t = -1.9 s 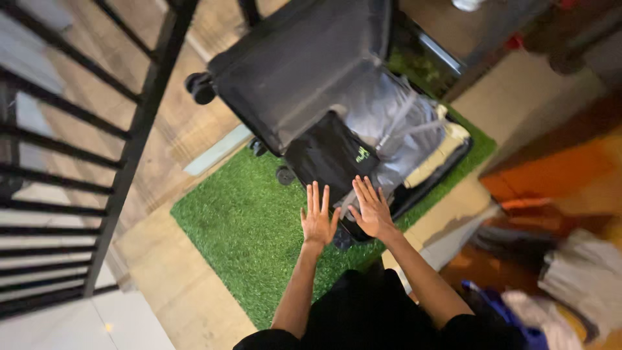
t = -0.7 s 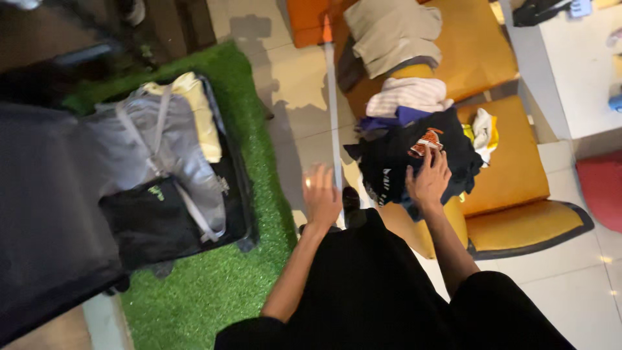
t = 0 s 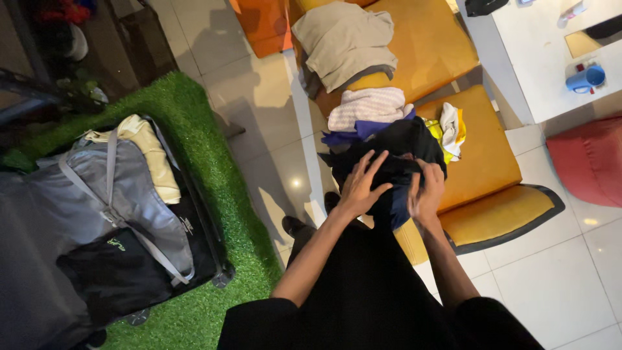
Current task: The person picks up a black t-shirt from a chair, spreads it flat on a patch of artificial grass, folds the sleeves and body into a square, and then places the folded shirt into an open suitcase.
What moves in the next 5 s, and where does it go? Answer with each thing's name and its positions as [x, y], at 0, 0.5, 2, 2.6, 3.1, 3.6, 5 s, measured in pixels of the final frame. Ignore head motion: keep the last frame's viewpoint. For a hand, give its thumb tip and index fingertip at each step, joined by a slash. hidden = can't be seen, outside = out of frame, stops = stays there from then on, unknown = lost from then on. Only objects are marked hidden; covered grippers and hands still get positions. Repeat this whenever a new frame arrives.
black t-shirt with orange logo: [400, 160] [392, 144] [309, 169] [184, 254] [199, 290] [245, 333] [265, 275]
left hand: [391, 185]/[385, 149] [361, 180]/[377, 166] [162, 189]/[187, 178] outside/[71, 314] outside outside [263, 319]/[263, 310]
right hand: [417, 170]/[416, 160] [385, 180]/[404, 153] [384, 192]/[381, 173] [362, 178]/[353, 165] [333, 149]/[316, 144] [269, 226]/[256, 219] [269, 221]/[264, 218]

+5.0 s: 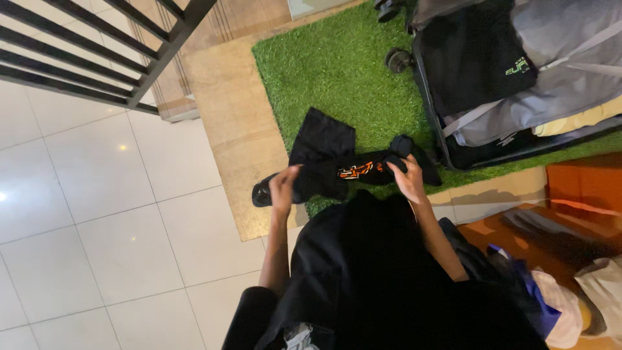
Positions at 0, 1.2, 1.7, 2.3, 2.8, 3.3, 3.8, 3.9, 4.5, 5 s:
black t-shirt with orange logo: [335, 165] [337, 160] [354, 136] [341, 153] [335, 159] [341, 149] [338, 152] [338, 154] [310, 88] [301, 101]
left hand: [295, 169]/[298, 167] [251, 147]/[253, 134] [238, 185]/[242, 169] [296, 206]/[302, 192] [315, 206]/[294, 185] [250, 172]/[245, 158] [249, 176]/[235, 169] [259, 184]/[241, 178] [150, 108]/[140, 77] [220, 175]/[220, 154]
right hand: [389, 164]/[390, 158] [452, 163]/[461, 163] [463, 164]/[467, 146] [352, 203]/[345, 165] [368, 177]/[366, 168] [459, 136]/[464, 139] [448, 139]/[462, 126] [452, 139]/[444, 144] [466, 43]/[448, 13] [419, 88]/[423, 69]

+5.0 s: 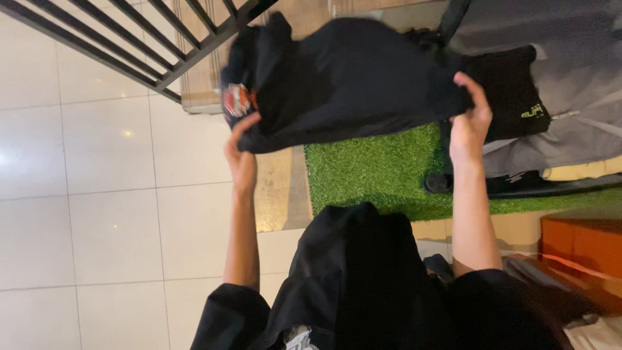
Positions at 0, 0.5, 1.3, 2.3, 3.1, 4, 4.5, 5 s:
black t-shirt with orange logo: [345, 86] [334, 115] [328, 127] [327, 130] [325, 135] stops
left hand: [252, 138]/[258, 118] [275, 192]/[259, 184] [241, 213]/[243, 217] [301, 192]/[285, 173] [299, 205]/[285, 188] [304, 217]/[283, 201] [314, 233]/[285, 206] [270, 230]/[257, 211]
right hand: [451, 98]/[458, 81] [435, 160]/[437, 153] [424, 183]/[427, 181] [413, 192]/[428, 189] [417, 205]/[422, 205] [386, 229]/[401, 196] [373, 221]/[392, 193] [390, 227]/[393, 194]

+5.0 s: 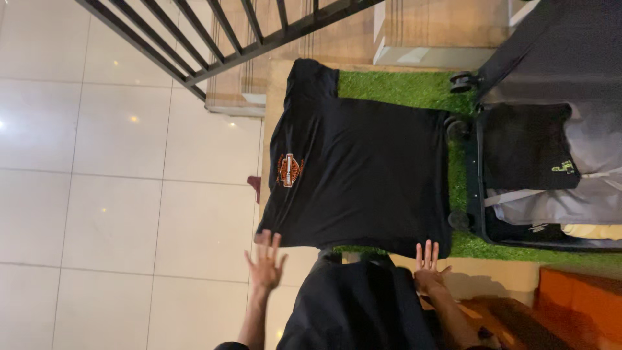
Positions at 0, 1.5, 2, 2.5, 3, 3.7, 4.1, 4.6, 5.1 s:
black t-shirt with orange logo: [360, 170] [361, 164] [357, 152] [352, 156] [349, 152] [351, 155] [351, 151] [354, 143] [356, 149]
left hand: [287, 254]/[278, 233] [341, 98]/[337, 76] [311, 135]/[296, 116] [296, 157]/[280, 140] [294, 158]/[280, 141] [290, 143]/[271, 132] [327, 97]/[321, 78] [320, 70]/[309, 52] [306, 190]/[294, 172]
right hand: [410, 274]/[419, 241] [404, 249]/[412, 231] [425, 200]/[425, 191] [441, 106]/[446, 101] [439, 96]/[446, 85] [398, 168]/[417, 151] [396, 163]/[414, 146] [396, 162]/[415, 146] [401, 166]/[421, 148]

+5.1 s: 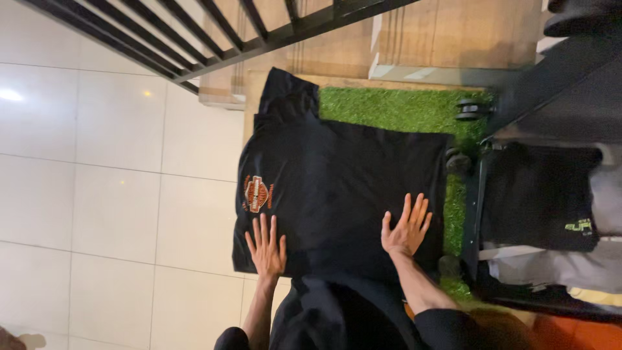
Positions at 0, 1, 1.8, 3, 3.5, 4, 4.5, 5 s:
black t-shirt with orange logo: [338, 192] [335, 214] [326, 237] [340, 207] [342, 215] [339, 208] [335, 207] [330, 203]
left hand: [283, 235]/[270, 215] [247, 275]/[262, 264] [252, 292]/[251, 292] [248, 281]/[232, 282] [243, 256]/[238, 258] [245, 238]/[231, 231] [267, 173]/[248, 155] [267, 129]/[255, 121]
right hand: [388, 212]/[411, 193] [389, 288]/[412, 269] [404, 334]/[416, 315] [429, 305]/[441, 304] [435, 299]/[442, 301] [443, 292]/[456, 294] [395, 268]/[411, 251] [393, 261]/[411, 242]

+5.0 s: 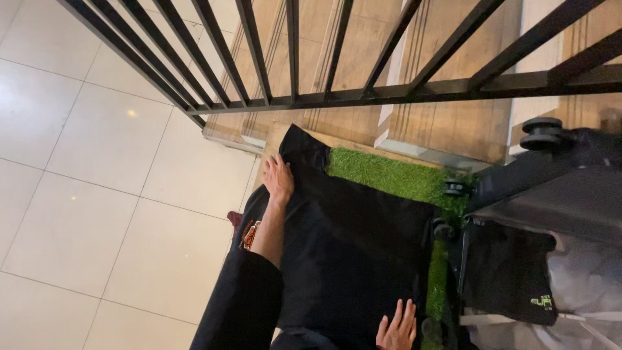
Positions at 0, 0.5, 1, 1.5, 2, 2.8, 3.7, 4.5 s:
black t-shirt with orange logo: [335, 243] [335, 246] [340, 241] [337, 240] [335, 239] [339, 240] [325, 246] [351, 255]
left hand: [289, 165]/[280, 156] [304, 183]/[290, 165] [294, 216]/[283, 193] [290, 215]/[279, 192] [297, 198]/[280, 185] [288, 231]/[275, 213] [251, 318]/[250, 309] [276, 344]/[268, 345]
right hand: [385, 310]/[403, 293] [390, 300]/[405, 287] [417, 223]/[435, 206] [433, 207]/[442, 204] [378, 260]/[398, 244] [380, 287]/[402, 273] [369, 289]/[394, 270] outside/[296, 335]

